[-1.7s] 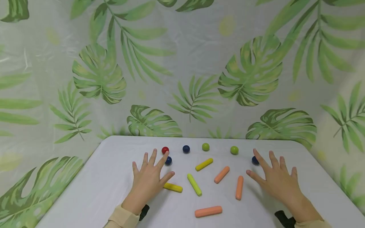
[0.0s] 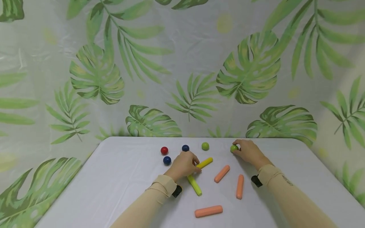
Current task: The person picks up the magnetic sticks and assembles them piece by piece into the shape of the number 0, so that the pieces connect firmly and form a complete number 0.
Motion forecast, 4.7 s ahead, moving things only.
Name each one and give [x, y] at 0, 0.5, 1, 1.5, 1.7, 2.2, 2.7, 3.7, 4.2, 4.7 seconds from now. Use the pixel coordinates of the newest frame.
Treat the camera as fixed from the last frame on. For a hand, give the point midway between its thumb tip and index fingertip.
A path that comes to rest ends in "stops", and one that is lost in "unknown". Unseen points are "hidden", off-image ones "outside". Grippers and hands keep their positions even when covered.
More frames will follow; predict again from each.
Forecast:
green magnetic ball: [234, 149] [234, 149] [232, 152] [226, 156] [224, 158] stops
left hand: [202, 167] [201, 167] [199, 162] [200, 160] [200, 159] [203, 158] [205, 158] [204, 151] [206, 143] [208, 143]
right hand: [235, 148] [236, 149] [233, 151] [227, 155] [225, 157] [224, 159] stops

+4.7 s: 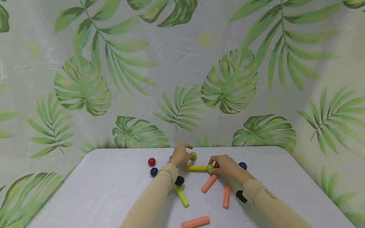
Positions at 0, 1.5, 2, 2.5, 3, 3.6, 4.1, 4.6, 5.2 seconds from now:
green magnetic ball: [193, 156] [189, 154] [183, 160] [179, 166] stops
left hand: [196, 152] [193, 153] [188, 159] [184, 165] [185, 168] [186, 167] [186, 167] [186, 166] [182, 166]

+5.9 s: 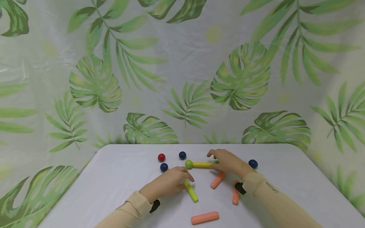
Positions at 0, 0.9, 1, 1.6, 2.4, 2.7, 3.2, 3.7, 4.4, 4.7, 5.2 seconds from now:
lime green magnetic stick: [191, 191] [192, 195] [192, 195] [189, 197] [187, 187] [185, 182] [182, 179] [182, 178] [187, 177] stops
left hand: [192, 184] [194, 192] [193, 191] [191, 194] [189, 185] [187, 181] [185, 178] [185, 177] [189, 177] stops
right hand: [210, 163] [191, 161] stops

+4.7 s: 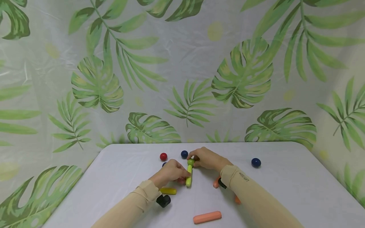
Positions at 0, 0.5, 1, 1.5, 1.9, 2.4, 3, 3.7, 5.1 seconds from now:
dark blue magnetic ball: [165, 165] [165, 165] [165, 165] [165, 165] [165, 165] [166, 167] [166, 167] [166, 166] [175, 172]
left hand: [191, 175] [192, 174] [192, 174] [177, 160] [168, 159] [167, 163] [169, 164] [170, 165] [180, 171]

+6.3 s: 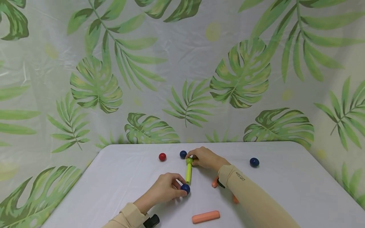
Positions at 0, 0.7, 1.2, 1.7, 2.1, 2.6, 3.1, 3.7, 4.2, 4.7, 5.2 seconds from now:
yellow magnetic stick: [160, 191] [160, 191] [160, 191] [160, 191] [160, 191] [160, 191] [160, 191] [160, 191] [159, 197] [159, 196] [163, 202]
left hand: [189, 189] [189, 189] [188, 188] [193, 185] [193, 187] [192, 186] [191, 185] [178, 179] [171, 187] [169, 191] [173, 196]
right hand: [192, 161] [192, 161] [192, 161] [192, 161] [191, 161] [191, 161] [195, 159] [192, 177] [187, 185] stops

